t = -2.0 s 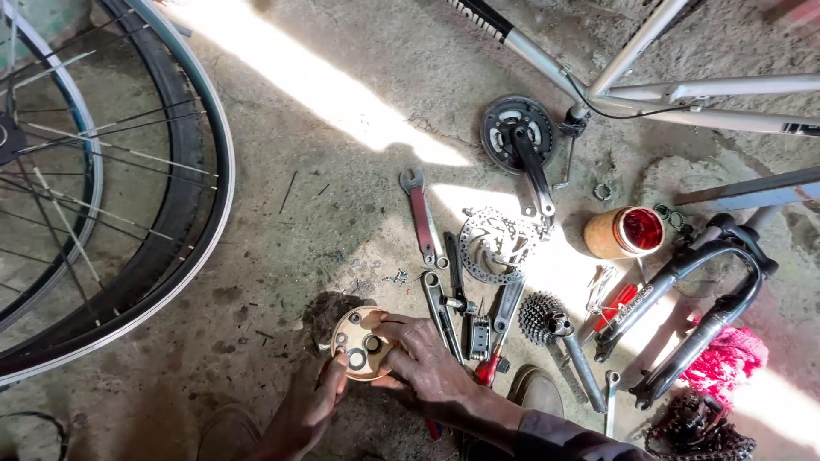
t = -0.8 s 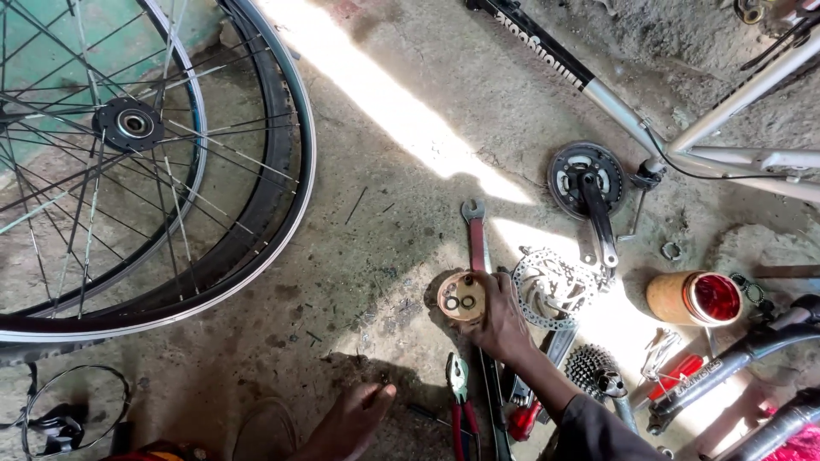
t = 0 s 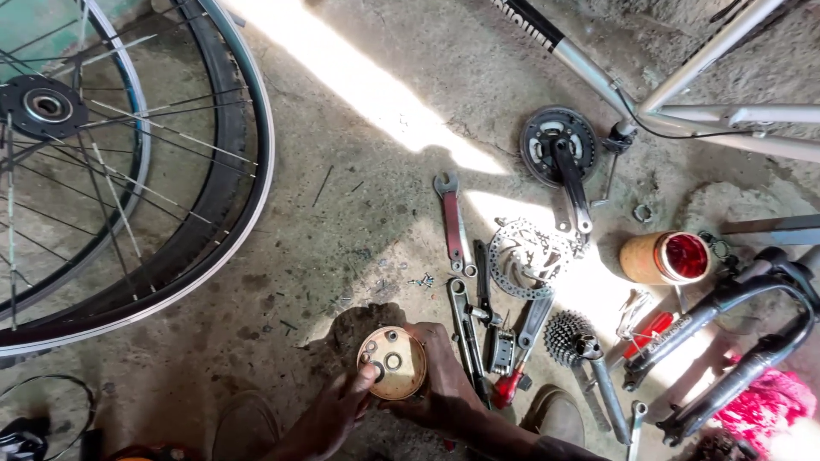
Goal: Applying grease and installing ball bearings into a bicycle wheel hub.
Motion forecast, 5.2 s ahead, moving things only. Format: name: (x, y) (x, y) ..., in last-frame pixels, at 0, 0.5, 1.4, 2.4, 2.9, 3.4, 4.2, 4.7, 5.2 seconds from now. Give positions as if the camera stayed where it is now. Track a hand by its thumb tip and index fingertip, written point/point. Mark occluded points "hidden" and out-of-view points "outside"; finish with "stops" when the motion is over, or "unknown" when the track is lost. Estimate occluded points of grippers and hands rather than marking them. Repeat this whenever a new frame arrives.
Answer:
round tan lid holding small hub parts: (391, 362) (401, 359) (405, 341) (429, 304) (415, 280) (407, 285) stops
left hand: (366, 365)/(375, 402) (382, 364)/(382, 396) (388, 366)/(404, 357) (396, 385)/(409, 375) (392, 420)/(395, 410) (377, 430)/(394, 383) (246, 266)/(242, 247) unknown
right hand: (387, 401)/(405, 329) (424, 344)/(411, 333) (425, 341)/(423, 329) (451, 311)/(449, 295) (440, 279)/(441, 265) (447, 380)/(437, 371) (469, 378)/(451, 357) (649, 310)/(694, 274) (653, 278)/(657, 286)

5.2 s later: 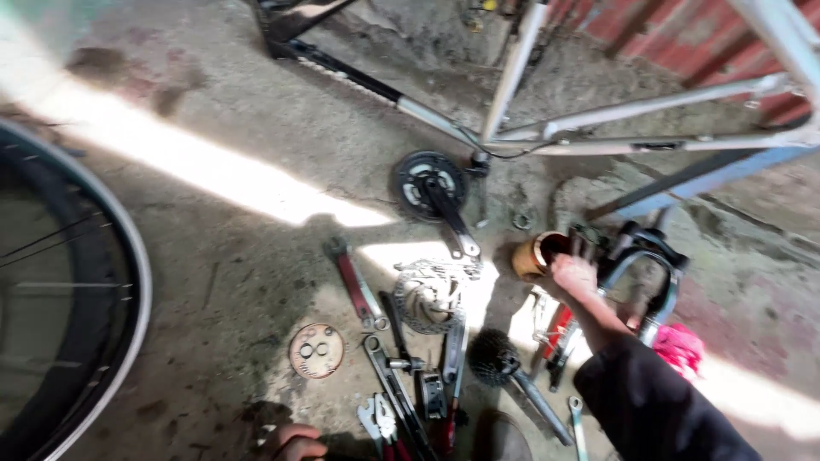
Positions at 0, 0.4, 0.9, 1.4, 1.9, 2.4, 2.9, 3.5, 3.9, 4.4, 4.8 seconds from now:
tireless bicycle wheel with black hub: (45, 288) (45, 288) (45, 288) (59, 234) outside outside outside outside outside (98, 280) (109, 312)
left hand: (321, 457)/(316, 455) (326, 455)/(323, 451) (273, 437)/(274, 416) (44, 289)/outside (5, 261)/outside outside unknown
right hand: (555, 265)/(561, 272) (528, 284)/(556, 254) (545, 282)/(548, 266) (514, 361)/(475, 322) (363, 435)/(345, 329) outside/(678, 202) unknown

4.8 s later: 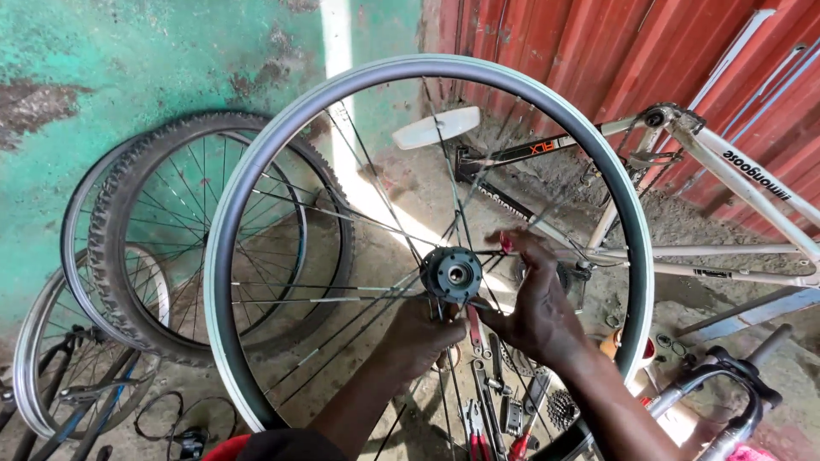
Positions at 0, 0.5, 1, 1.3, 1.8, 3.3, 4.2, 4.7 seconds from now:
tireless bicycle wheel with black hub: (452, 274) (441, 258) (440, 278) (448, 283) (444, 264) stops
left hand: (461, 329)/(457, 322) (457, 311)/(454, 289) (458, 321)/(466, 291) (463, 327)/(465, 290) (453, 313)/(447, 303) stops
right hand: (464, 304)/(512, 231) (505, 311)/(520, 242) (501, 356)/(505, 277) (506, 366)/(520, 285) (496, 332)/(480, 258) (455, 333)/(449, 266) (542, 299)/(443, 270) (541, 302)/(441, 270)

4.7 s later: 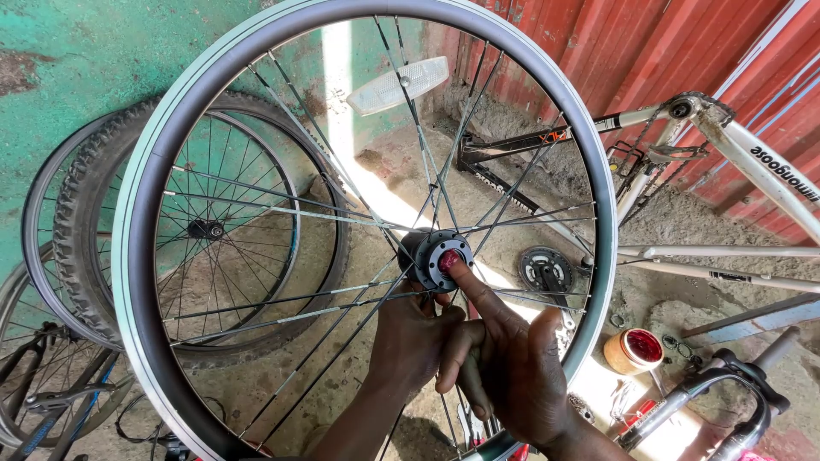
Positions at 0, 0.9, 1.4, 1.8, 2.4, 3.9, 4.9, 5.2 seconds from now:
tireless bicycle wheel with black hub: (445, 260) (445, 264) (446, 266) (447, 269) (428, 270) (441, 277) stops
left hand: (456, 318)/(451, 301) (458, 319)/(451, 314) (458, 325)/(452, 314) (459, 324)/(457, 315) (429, 311)/(415, 313) (429, 328)/(420, 326) stops
right hand: (564, 310)/(444, 267) (602, 298)/(451, 267) (582, 303)/(441, 274) (615, 283)/(466, 267) (513, 300)/(471, 265) (444, 338)/(447, 275) (496, 299)/(447, 281) (514, 295)/(465, 257)

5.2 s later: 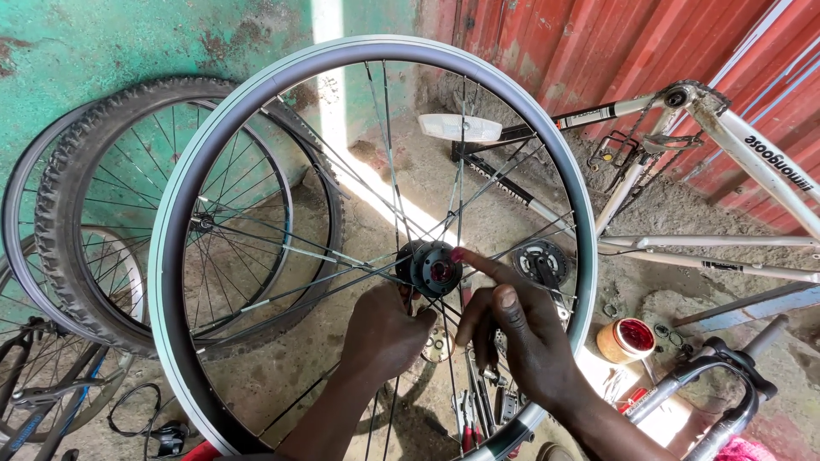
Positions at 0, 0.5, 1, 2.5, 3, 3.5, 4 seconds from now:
tireless bicycle wheel with black hub: (436, 270) (446, 294) (453, 269) (419, 271) (431, 276) (432, 279) (428, 304)
left hand: (427, 317)/(417, 319) (419, 340)/(404, 326) (414, 293)/(397, 254) (418, 295)/(392, 279) (423, 299)/(396, 271) (427, 294)/(400, 275) (439, 322)/(403, 324)
right hand: (506, 289)/(457, 250) (494, 298)/(509, 205) (490, 277)/(549, 190) (446, 330)/(437, 285) (449, 328)/(439, 275) (456, 325)/(448, 282) (504, 273)/(457, 263)

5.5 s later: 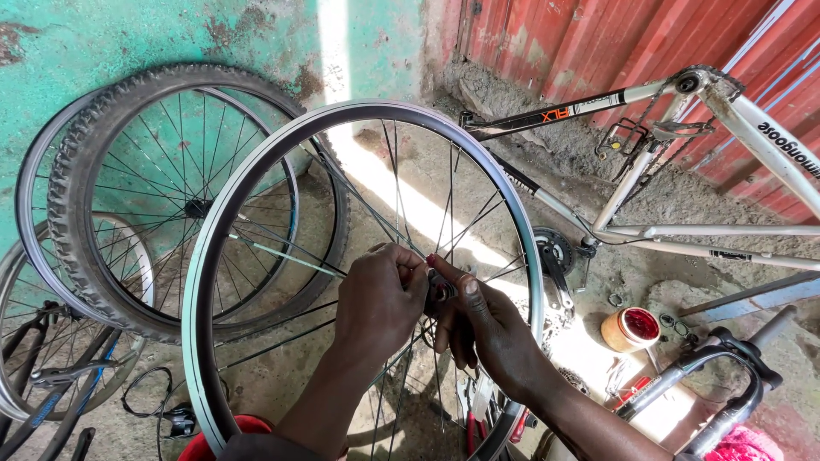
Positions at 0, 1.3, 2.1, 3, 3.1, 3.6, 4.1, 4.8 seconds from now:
tireless bicycle wheel with black hub: (432, 291) (427, 287) (445, 259) (442, 233) (442, 231) (445, 235) (445, 237) (450, 241)
left hand: (423, 276)/(416, 281) (386, 266)/(384, 242) (415, 275)/(390, 272) (460, 277)/(412, 290) (458, 276)/(415, 284) (453, 277)/(415, 281) (471, 278)/(410, 288) (465, 280)/(418, 279)
right hand: (469, 277)/(433, 262) (505, 246)/(488, 233) (464, 295)/(490, 228) (450, 305)/(449, 233) (453, 303)/(452, 236) (449, 307)/(450, 235) (437, 312)/(450, 250) (486, 272)/(456, 249)

